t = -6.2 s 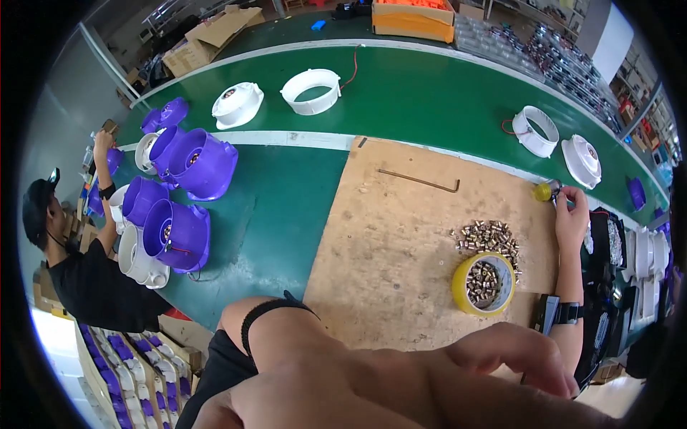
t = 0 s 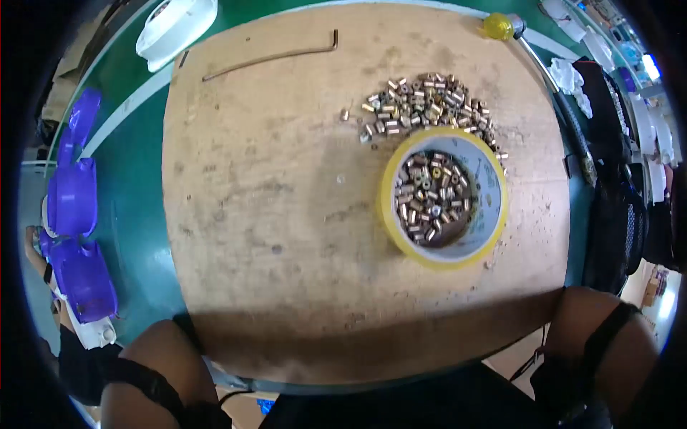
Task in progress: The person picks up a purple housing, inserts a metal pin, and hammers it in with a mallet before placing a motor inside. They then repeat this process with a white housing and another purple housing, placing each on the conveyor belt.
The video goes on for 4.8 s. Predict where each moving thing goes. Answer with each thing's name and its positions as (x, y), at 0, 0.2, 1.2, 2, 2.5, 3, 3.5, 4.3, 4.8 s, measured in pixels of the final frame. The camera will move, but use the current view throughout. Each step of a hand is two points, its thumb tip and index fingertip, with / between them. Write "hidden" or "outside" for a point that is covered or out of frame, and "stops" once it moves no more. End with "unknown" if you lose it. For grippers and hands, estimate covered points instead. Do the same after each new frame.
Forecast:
white motor housing: (175, 28) (175, 28) outside outside hidden hidden hidden (367, 52) outside

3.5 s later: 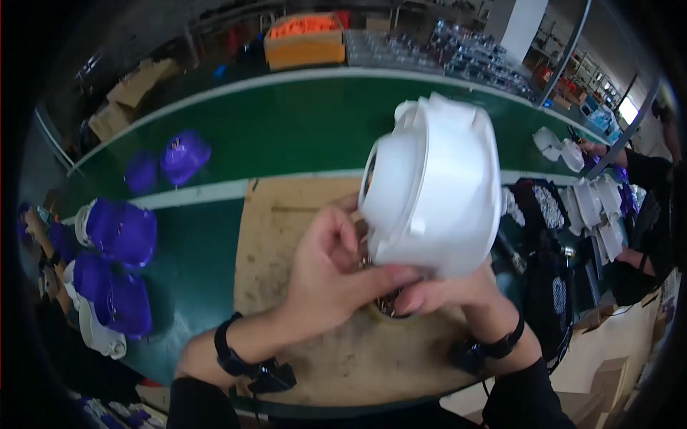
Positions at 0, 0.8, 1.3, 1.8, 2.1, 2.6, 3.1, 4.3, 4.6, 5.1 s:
white motor housing: (432, 187) (367, 237) (374, 220) (365, 232) (398, 228) (352, 237) (421, 186) (432, 175) (426, 174) (395, 186)
left hand: (402, 267)/(355, 235) (331, 205)/(378, 200) (324, 200)/(368, 190) (331, 205)/(371, 198) (343, 202)/(379, 197) (333, 200)/(372, 190) (324, 192)/(374, 195) (355, 217)/(344, 163) (369, 229)/(361, 176) (371, 229)/(357, 179)
right hand: (403, 308)/(456, 146) (385, 308)/(398, 165) (377, 308)/(425, 146) (371, 336)/(432, 148) (374, 340)/(438, 151) (363, 336)/(419, 159) (475, 206)/(433, 152) (513, 191)/(455, 136) (510, 185)/(449, 136) (494, 190)/(437, 141)

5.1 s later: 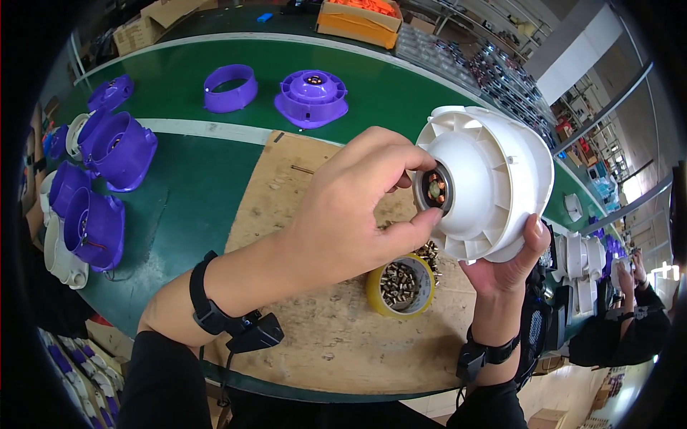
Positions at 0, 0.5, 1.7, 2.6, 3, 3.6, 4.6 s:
white motor housing: (483, 183) (476, 182) (464, 184) (498, 144) (498, 150) (536, 157) (536, 157)
purple motor housing: (311, 99) (311, 99) (311, 99) (311, 99) (311, 99) (311, 99) (424, 108)
left hand: (424, 215)/(431, 163) (416, 201)/(417, 165) (399, 175)/(400, 161) (346, 173)/(345, 167) (334, 168)/(334, 163) (329, 151)/(331, 146) (335, 157)/(336, 152)
right hand: (540, 214)/(489, 155) (538, 206)/(482, 152) (525, 195)/(466, 154) (520, 151)/(493, 131) (515, 160)/(501, 150) (430, 127)/(451, 122) (412, 138)/(442, 126)

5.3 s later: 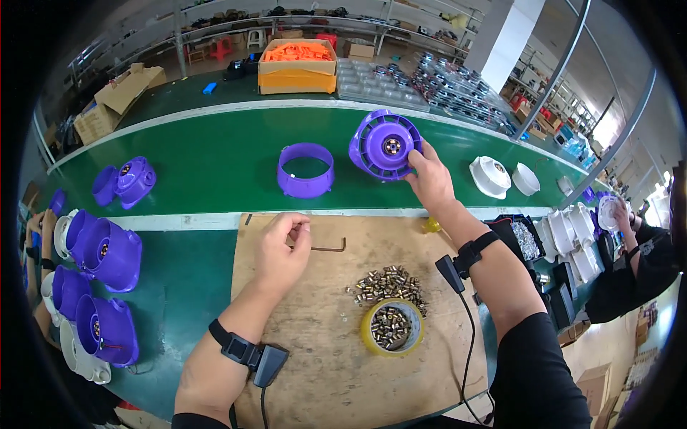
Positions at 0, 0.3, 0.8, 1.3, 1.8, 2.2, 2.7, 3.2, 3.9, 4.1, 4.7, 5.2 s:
purple motor housing: (385, 146) (386, 148) (468, 191) stops
purple motor housing: (135, 181) (135, 181) (135, 181) (135, 181) (135, 181) (135, 181) (135, 181) (167, 175) (424, 273) (444, 285) (442, 308) (403, 285)
left hand: (306, 227)/(305, 223) (305, 226)/(304, 222) (306, 226)/(306, 221) (300, 221)/(301, 218) (292, 209)/(297, 213) (275, 202)/(277, 214) (204, 191)/(198, 180) (184, 191)/(181, 180) (294, 264)/(296, 268) (356, 319)/(360, 328) (373, 366)/(400, 361) (324, 242)/(332, 246)
right hand: (408, 175)/(410, 160) (405, 177)/(413, 161) (427, 162)/(427, 165) (454, 218)/(457, 225) (451, 227)/(453, 227) (450, 225)/(454, 225) (451, 225)/(454, 226) (447, 226)/(452, 227) (452, 217)/(449, 198) (488, 208)/(445, 192) (452, 231)/(426, 239) (453, 257)/(449, 279)

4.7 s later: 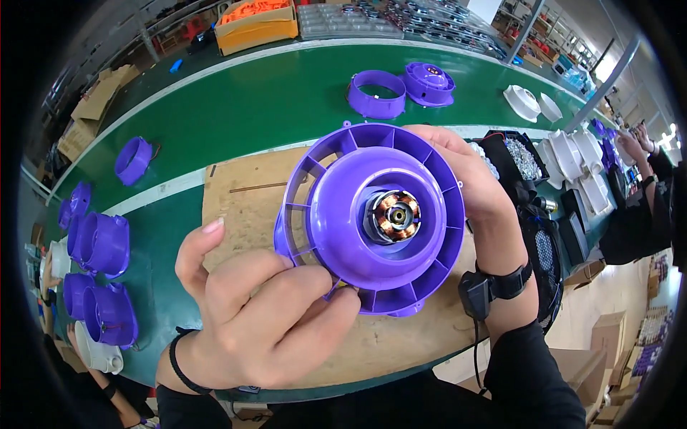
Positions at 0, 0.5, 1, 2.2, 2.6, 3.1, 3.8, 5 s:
purple motor housing: (371, 220) (310, 187) (369, 210) (367, 253) stops
L-shaped metal pin: (263, 187) (263, 187) (263, 187) (283, 156) (373, 214) (377, 220) (366, 220) (296, 170)
yellow-tipped mallet: (414, 138) (414, 138) (414, 138) (440, 155) (437, 154) (440, 154) (481, 125) (457, 150)
left hand: (321, 305)/(344, 298) (242, 162)/(268, 170) (288, 203)/(315, 215) (291, 121)/(295, 115) (376, 213)/(370, 199) (378, 219)/(372, 212) (375, 217)/(371, 211) (305, 180)/(310, 165)
right hand: (410, 134)/(381, 148) (412, 163)/(419, 195) (403, 162)/(414, 175) (454, 176)/(464, 169) (451, 179)/(463, 168) (450, 175)/(457, 168) (521, 185)/(520, 157) (478, 182)/(479, 170)

